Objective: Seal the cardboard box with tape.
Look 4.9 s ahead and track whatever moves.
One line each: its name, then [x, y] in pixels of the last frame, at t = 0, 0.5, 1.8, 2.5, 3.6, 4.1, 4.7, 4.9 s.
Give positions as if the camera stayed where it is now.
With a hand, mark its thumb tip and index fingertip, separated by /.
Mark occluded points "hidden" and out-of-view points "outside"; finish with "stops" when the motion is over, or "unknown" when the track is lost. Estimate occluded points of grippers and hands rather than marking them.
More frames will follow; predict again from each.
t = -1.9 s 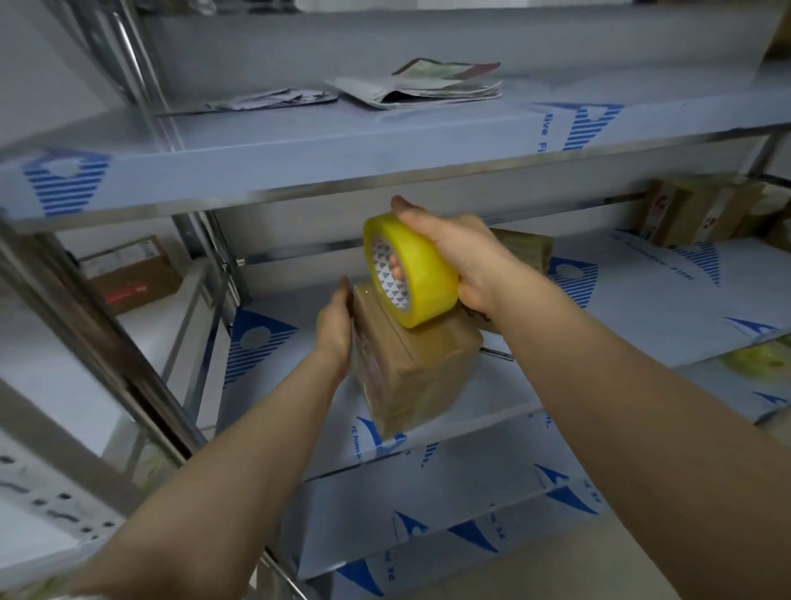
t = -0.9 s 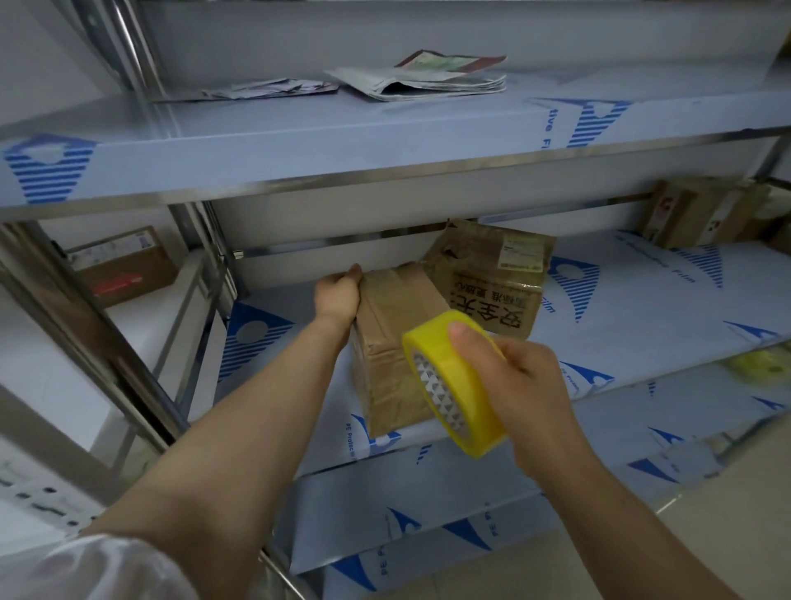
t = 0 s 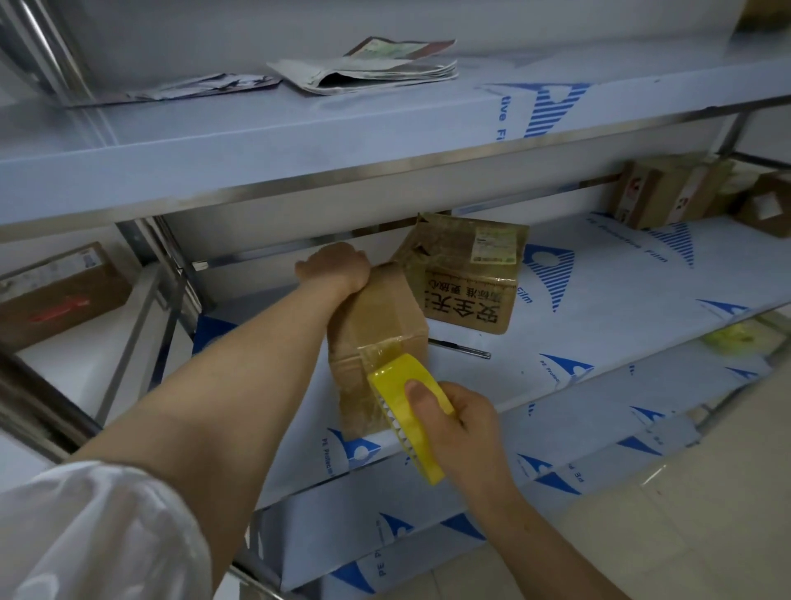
small brown cardboard box: [377, 343] [372, 355] [376, 325] [373, 374] [369, 361] [372, 361] [376, 371] [372, 379]
yellow tape roll: [410, 416] [413, 412] [404, 408] [354, 294] [430, 433] [413, 454] stops
left hand: [357, 250]/[344, 265] [432, 283]/[387, 257] [388, 285]/[356, 244] [301, 267]/[311, 303] [317, 291]/[326, 302] [344, 263]/[338, 265] [386, 276]/[355, 284] [418, 315]/[362, 284]
right hand: [408, 386]/[419, 430] [409, 365]/[434, 422] [401, 348]/[405, 397] [316, 222]/[320, 248] [405, 372]/[420, 408] [397, 421]/[427, 458] [400, 413]/[431, 450] [398, 405]/[432, 443]

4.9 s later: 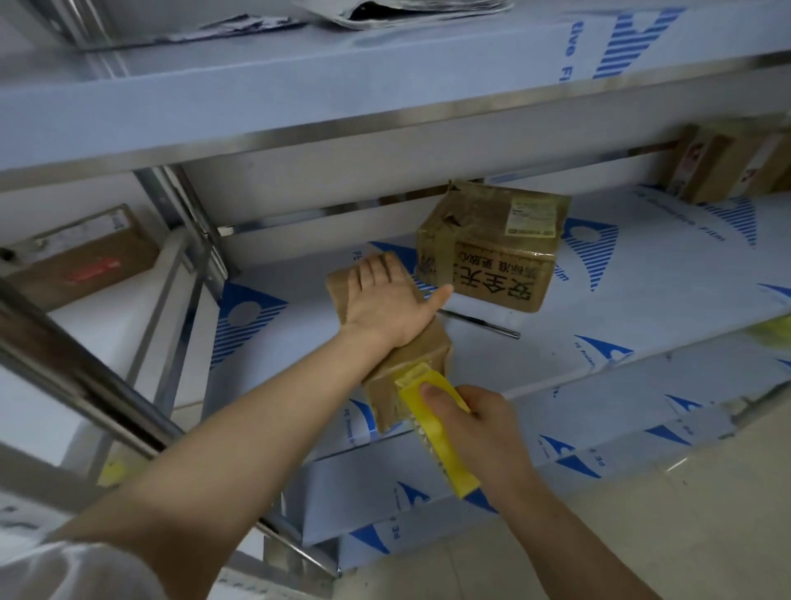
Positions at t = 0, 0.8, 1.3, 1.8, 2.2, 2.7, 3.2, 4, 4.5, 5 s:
small brown cardboard box: [395, 353] [384, 328] [420, 350] [408, 340] [401, 322] [401, 326] [385, 332] [363, 324] [347, 357] [356, 355]
yellow tape roll: [440, 432] [453, 392] [392, 257] [392, 253] [463, 404] [444, 408] [427, 429] [402, 411] [325, 294] [321, 286]
left hand: [447, 288]/[388, 254] [390, 336]/[396, 295] [353, 270]/[370, 282] [351, 247]/[356, 261] [354, 240]/[358, 258] [397, 232]/[384, 221] [390, 218]/[377, 258] [355, 335]/[366, 270] [302, 285]/[300, 290] [293, 277]/[298, 286]
right hand: [423, 381]/[458, 423] [431, 339]/[439, 354] [354, 181]/[371, 207] [357, 187]/[368, 231] [429, 345]/[428, 388] [420, 367]/[428, 402] [411, 381]/[412, 411] [381, 360]/[380, 390] [305, 270]/[294, 275] [301, 249]/[312, 280]

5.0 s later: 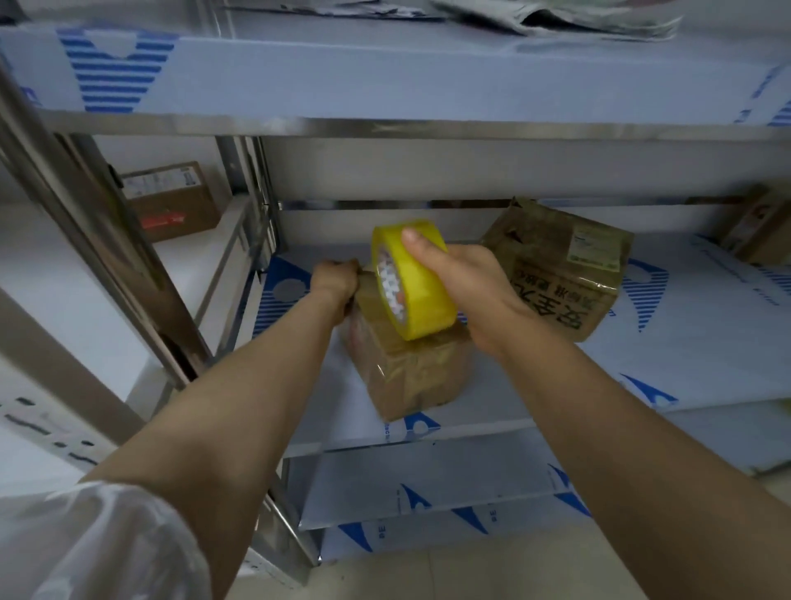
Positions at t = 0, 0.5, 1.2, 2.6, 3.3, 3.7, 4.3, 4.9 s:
small brown cardboard box: [405, 353] [405, 340] [411, 350] [414, 332] stops
yellow tape roll: [413, 280] [495, 462] [456, 459] [441, 449] [435, 449] [433, 450] [433, 450] [430, 443]
slim utility knife: [541, 350] [541, 350] [541, 350] [541, 350] [510, 334] [523, 345] [477, 386] [500, 400]
left hand: [356, 264]/[360, 273] [367, 265]/[367, 273] [395, 256]/[396, 271] [430, 366]/[386, 379] [442, 387]/[440, 391] [443, 380]/[439, 386] [434, 382]/[435, 393] [420, 377]/[426, 390]
right hand: [401, 240]/[405, 273] [483, 405]/[483, 448] [445, 421]/[457, 465] [433, 412]/[431, 416] [537, 350]/[532, 340] [538, 352]/[536, 359] [492, 360]/[500, 369] [515, 386]/[519, 393]

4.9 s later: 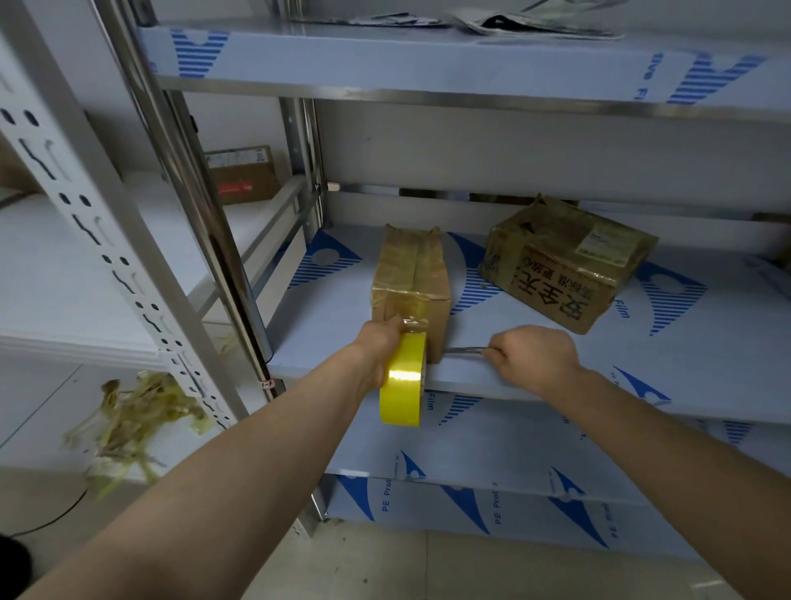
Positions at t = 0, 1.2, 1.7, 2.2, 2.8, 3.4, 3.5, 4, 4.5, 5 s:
yellow tape roll: [403, 379] [380, 444] [394, 425] [398, 425] [495, 420] [552, 402] [556, 404] [554, 405] [558, 403] [582, 397]
slim utility knife: [467, 350] hidden hidden hidden [540, 333] stops
left hand: [405, 324]/[407, 334] [398, 392]/[394, 391] [416, 372]/[412, 372] [420, 382]/[418, 374] [499, 370]/[500, 367] [556, 366]/[554, 351] [561, 353]/[557, 351] [544, 338]/[548, 351] [542, 359]/[552, 334] [573, 343]/[569, 344]
right hand: [491, 348]/[496, 358] [398, 313]/[386, 268] [422, 331]/[389, 268] [430, 323]/[397, 259] [513, 368]/[509, 366] [569, 340]/[560, 339] [572, 337]/[563, 335] [554, 352]/[552, 339] [565, 340]/[561, 340] [580, 337]/[585, 341]

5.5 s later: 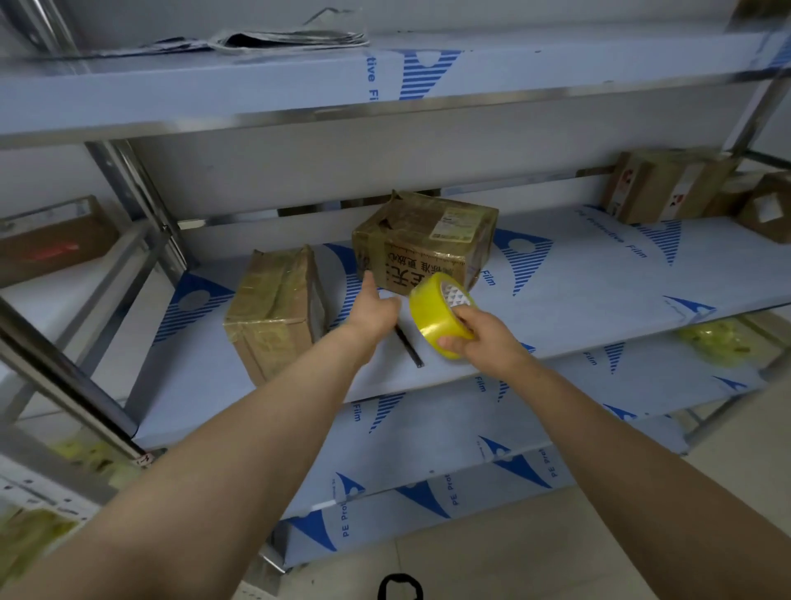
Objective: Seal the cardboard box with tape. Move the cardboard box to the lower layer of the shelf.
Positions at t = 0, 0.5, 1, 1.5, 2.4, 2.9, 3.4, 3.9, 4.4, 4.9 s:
small brown cardboard box: [274, 314] [282, 320] [288, 323] [317, 325] [361, 282] [474, 295] [483, 295] [514, 303] [622, 317] [698, 282]
left hand: [402, 300]/[379, 271] [271, 274]/[279, 254] [215, 276]/[226, 271] [232, 256]/[250, 266] [299, 260]/[309, 259] [402, 282]/[397, 279] [422, 317]/[436, 301] [453, 272]/[445, 266] [570, 225]/[579, 260] [728, 237]/[724, 231]
right hand: [437, 340]/[442, 317] [431, 353]/[432, 320] [278, 282]/[276, 269] [240, 226]/[288, 254] [371, 271]/[361, 257] [465, 315]/[479, 323] [460, 338]/[494, 307] [479, 348]/[587, 281] [747, 300]/[691, 310] outside

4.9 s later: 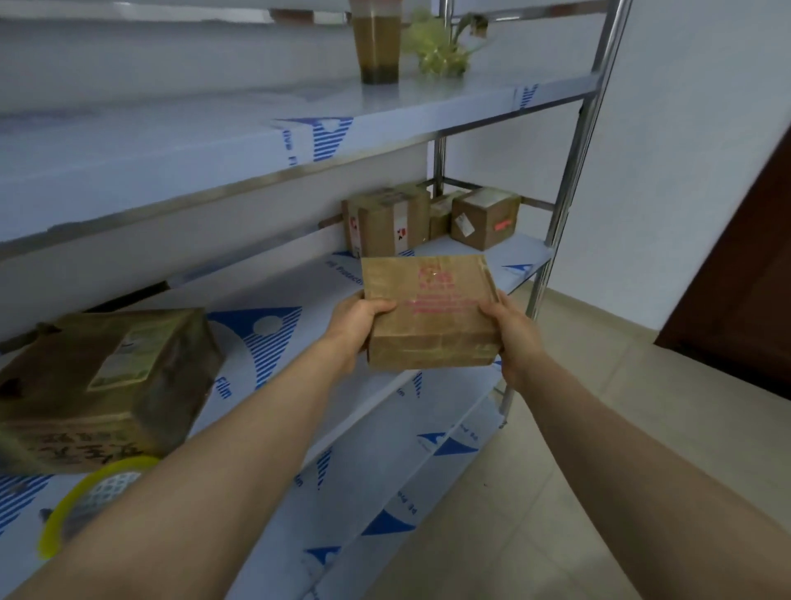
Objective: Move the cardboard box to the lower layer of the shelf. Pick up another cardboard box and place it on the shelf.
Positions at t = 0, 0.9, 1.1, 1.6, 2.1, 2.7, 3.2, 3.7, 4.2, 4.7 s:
small brown cardboard box: [430, 310] [424, 262] [414, 261] [394, 276] [390, 271] [399, 259] [399, 259] hidden hidden hidden
cardboard box with black Chinese lettering: [109, 386] [109, 386] [109, 386] [109, 386] [109, 386] [109, 386] [109, 386] [109, 386] [117, 363] [104, 367]
left hand: [394, 301]/[392, 293] [411, 218]/[409, 215] [411, 219]/[406, 214] [429, 231]/[429, 225] [443, 243]/[443, 236] [428, 286]/[397, 275] [332, 354]/[294, 345] [164, 469]/[112, 455] [61, 536]/[7, 515] outside
right hand: [478, 305]/[479, 288] [474, 208]/[476, 220] [465, 206]/[467, 216] [477, 229]/[468, 228] [482, 247]/[477, 238] [440, 289]/[421, 276] [341, 342]/[329, 324] [186, 415]/[172, 384] [129, 425]/[114, 390] [49, 446]/[40, 408]

